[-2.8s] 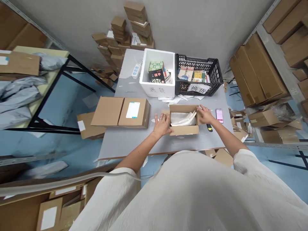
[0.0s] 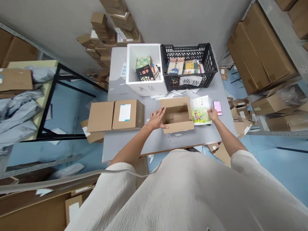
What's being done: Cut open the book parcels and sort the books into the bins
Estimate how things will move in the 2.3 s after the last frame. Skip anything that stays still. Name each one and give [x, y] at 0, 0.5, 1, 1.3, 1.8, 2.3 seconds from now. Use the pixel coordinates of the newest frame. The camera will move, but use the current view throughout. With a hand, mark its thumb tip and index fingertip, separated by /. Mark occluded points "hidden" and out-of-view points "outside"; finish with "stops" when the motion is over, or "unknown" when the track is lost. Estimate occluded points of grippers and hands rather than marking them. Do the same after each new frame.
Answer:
small brown cardboard parcel box: [177, 116] [176, 115] [177, 116] [176, 117] [173, 119] [161, 106]
white and green illustrated book: [200, 104] [200, 116] stops
left hand: [169, 128]/[165, 108] [167, 128]/[165, 109] [167, 127]/[166, 113] [172, 132]/[171, 125] [168, 130]/[172, 127] [156, 116]/[162, 113]

